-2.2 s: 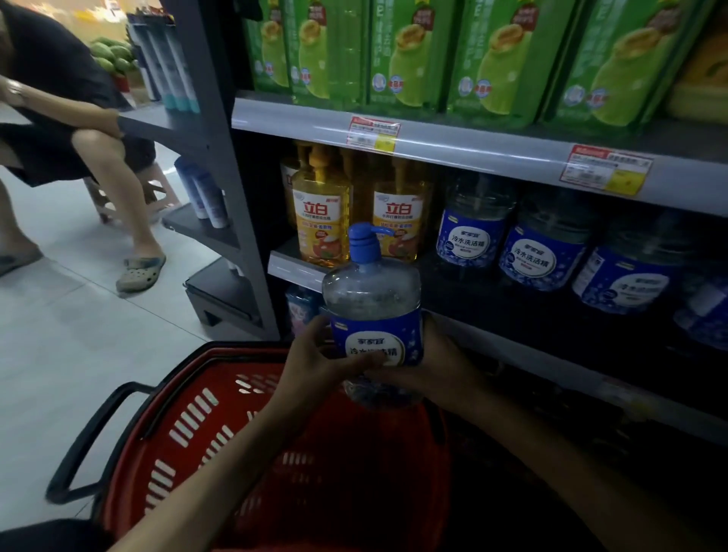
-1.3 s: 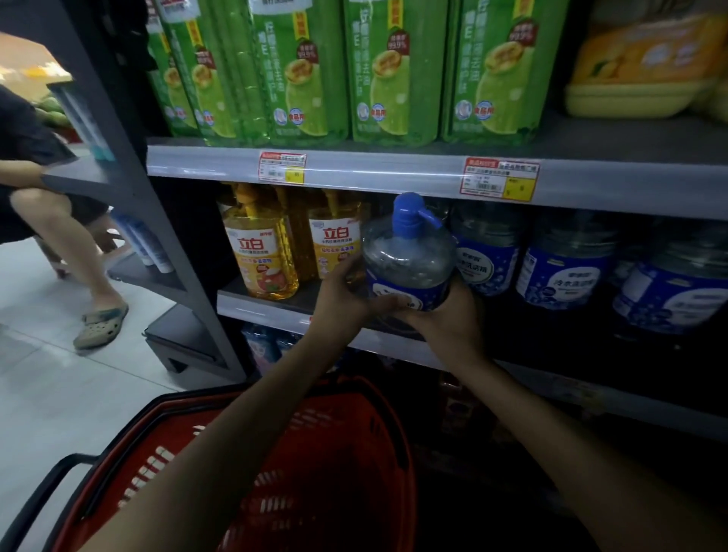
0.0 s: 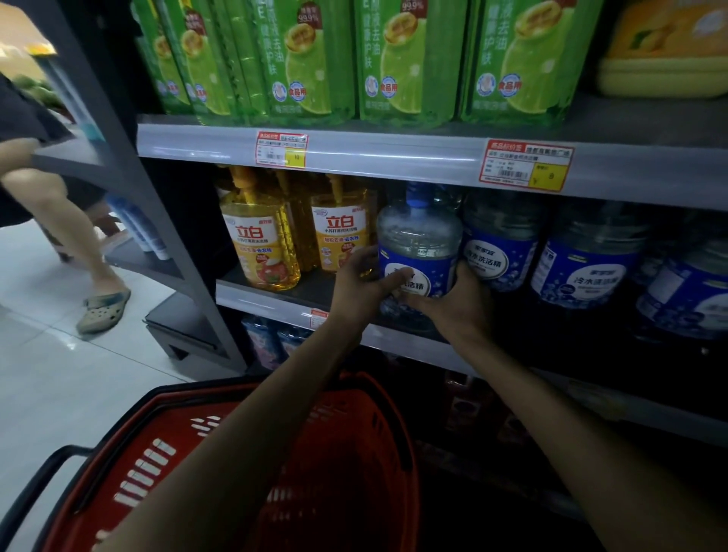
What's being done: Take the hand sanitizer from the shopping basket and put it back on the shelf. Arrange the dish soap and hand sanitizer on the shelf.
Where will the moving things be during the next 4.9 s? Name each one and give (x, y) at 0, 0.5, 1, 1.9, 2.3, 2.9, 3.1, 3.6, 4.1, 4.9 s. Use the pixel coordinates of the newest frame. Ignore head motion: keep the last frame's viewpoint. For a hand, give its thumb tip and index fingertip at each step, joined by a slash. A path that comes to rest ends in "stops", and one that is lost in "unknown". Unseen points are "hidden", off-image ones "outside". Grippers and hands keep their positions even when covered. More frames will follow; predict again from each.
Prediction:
red shopping basket: (245, 472) (245, 472) (245, 472) (247, 505) (237, 503) (117, 522) (74, 524) outside outside outside
left hand: (406, 273)/(388, 253) (406, 306)/(388, 274) (329, 356)/(320, 308) outside/(122, 498) outside/(104, 532) outside outside outside outside (159, 412)/(155, 365)
right hand: (393, 292)/(441, 259) (405, 317)/(443, 276) (365, 362)/(398, 303) (328, 517)/(345, 443) (320, 505)/(332, 459) (203, 524)/(238, 486) (155, 541)/(190, 501) outside outside (212, 352)/(233, 314)

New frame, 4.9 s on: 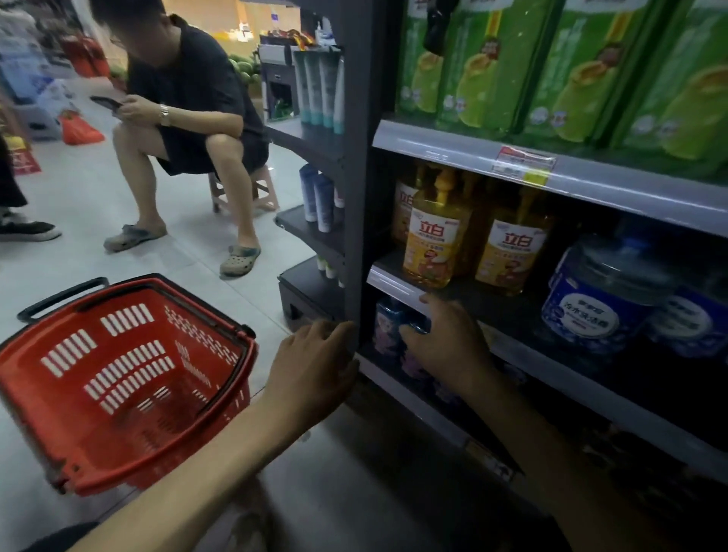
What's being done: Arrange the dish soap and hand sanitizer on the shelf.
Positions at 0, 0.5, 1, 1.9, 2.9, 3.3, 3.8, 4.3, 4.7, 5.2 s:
yellow dish soap pump bottle: (433, 236) (433, 236) (435, 234) (433, 238) (466, 289) (480, 305) (491, 307) (498, 311) stops
left hand: (359, 357)/(359, 319) (398, 308)/(392, 285) (433, 254)/(412, 232) (422, 246)/(407, 233) (431, 258)/(433, 252) (460, 260)/(442, 246) (468, 257)/(449, 234) (471, 254)/(434, 233) stops
right hand: (403, 323)/(419, 296) (434, 301)/(445, 286) (437, 261)/(464, 245) (421, 259)/(457, 234) (455, 317)/(475, 288) (466, 330)/(484, 308) (477, 331)/(493, 311) (483, 335)/(499, 314) stops

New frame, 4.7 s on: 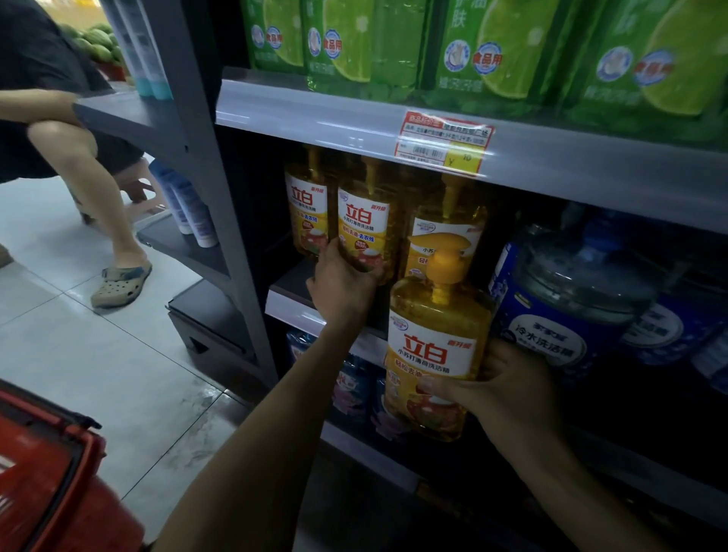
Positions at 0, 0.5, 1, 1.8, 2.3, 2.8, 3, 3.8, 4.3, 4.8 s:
yellow dish soap pump bottle: (435, 347) (435, 346) (466, 375) (492, 387) (503, 390) (506, 389) (502, 388) (499, 387) (463, 373) (361, 306)
yellow dish soap pump bottle: (446, 231) (446, 231) (451, 242) (446, 244) (443, 242) (437, 241) (434, 241) stops
left hand: (385, 261)/(345, 238) (387, 263)/(341, 241) (430, 287)/(408, 271) (445, 296)/(403, 264) (465, 290)/(407, 262) (466, 290)/(401, 256) (458, 286)/(400, 257) (463, 284)/(396, 259) (409, 283)/(397, 275) (317, 315)/(325, 299)
right hand: (420, 394)/(438, 358) (423, 394)/(442, 357) (453, 422)/(474, 378) (478, 437)/(502, 391) (489, 439)/(512, 394) (492, 436)/(515, 395) (488, 435)/(512, 393) (487, 435)/(509, 391) (451, 426)/(474, 374) (348, 347)/(369, 311)

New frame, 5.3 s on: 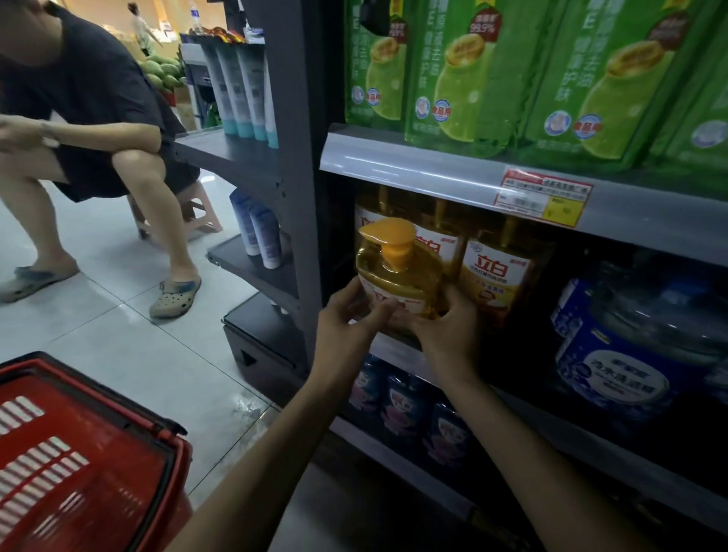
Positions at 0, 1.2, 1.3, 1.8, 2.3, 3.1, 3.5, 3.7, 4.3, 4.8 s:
yellow dish soap pump bottle: (398, 279) (399, 260) (392, 257) (360, 249) (357, 243) (357, 244) stops
left hand: (389, 299)/(386, 275) (394, 283)/(375, 270) (389, 285)/(371, 273) (370, 276)/(355, 266) (371, 280)/(365, 266) (365, 288)/(369, 274) (357, 307)/(358, 289) (359, 344)/(356, 311) (496, 392)/(481, 320) (628, 395)/(595, 328)
right hand: (384, 305)/(414, 275) (395, 304)/(422, 285) (388, 302)/(412, 285) (373, 291)/(383, 266) (370, 289)/(383, 265) (366, 303)/(382, 270) (394, 319)/(397, 289) (413, 342)/(420, 303) (552, 420)/(583, 342) (682, 415)/outside

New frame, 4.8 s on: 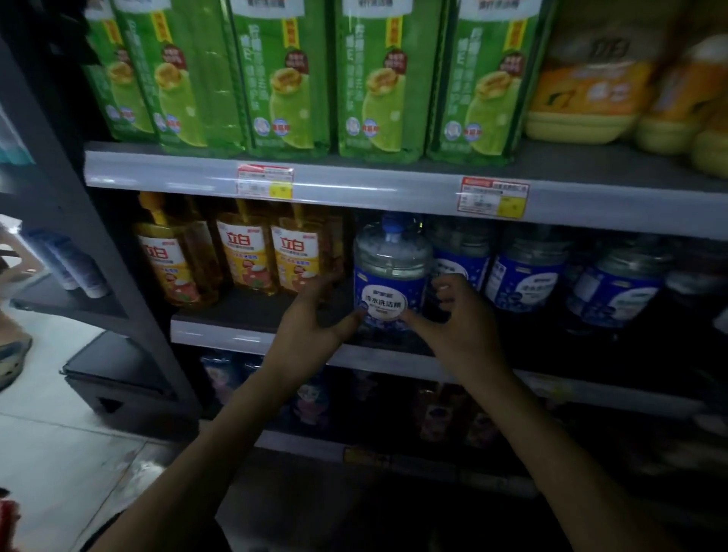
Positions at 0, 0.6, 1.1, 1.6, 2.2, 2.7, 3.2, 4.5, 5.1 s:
clear pump bottle with blue label: (391, 279) (391, 278) (384, 276) (382, 276) (382, 278) (381, 277) (378, 279) (366, 276) (405, 280)
left hand: (361, 310)/(342, 270) (379, 316)/(365, 286) (375, 314)/(354, 287) (372, 311)/(357, 286) (374, 312)/(359, 280) (375, 312)/(361, 278) (370, 312)/(353, 283) (339, 244)/(358, 245) (363, 276)/(350, 260)
right hand: (399, 313)/(431, 282) (392, 331)/(414, 293) (387, 325)/(404, 295) (393, 334)/(397, 284) (407, 336)/(398, 286) (388, 340)/(401, 297) (377, 337)/(400, 301) (368, 279)/(384, 252) (401, 304)/(430, 265)

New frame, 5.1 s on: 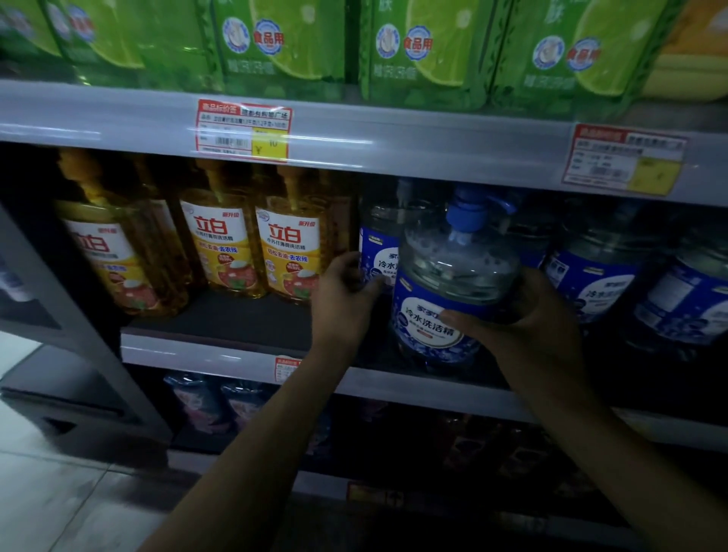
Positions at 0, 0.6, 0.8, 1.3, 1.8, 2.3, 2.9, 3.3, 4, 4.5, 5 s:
clear pump bottle with blue label: (450, 287) (455, 285) (456, 284) (445, 284) (406, 280) (402, 280) stops
clear pump bottle with blue label: (526, 241) (526, 241) (526, 241) (526, 241) (526, 241) (526, 241) (526, 241) (526, 241) (526, 241) (526, 264) (548, 279)
left hand: (381, 276)/(361, 254) (394, 280)/(364, 253) (392, 281)/(369, 252) (388, 278)/(394, 276) (386, 281)/(367, 266) (391, 325)/(368, 274) (399, 326)/(360, 318) (466, 354)/(439, 340) (535, 318)/(486, 278) (513, 285)/(474, 252) (539, 315)/(500, 266)
right hand: (443, 320)/(481, 264) (462, 313)/(489, 266) (462, 312)/(490, 264) (455, 309)/(478, 262) (417, 300)/(444, 257) (404, 360)/(425, 308) (410, 363)/(433, 307) (479, 373)/(504, 318) (526, 341)/(534, 298) (517, 331)/(538, 259) (547, 345)/(551, 283)

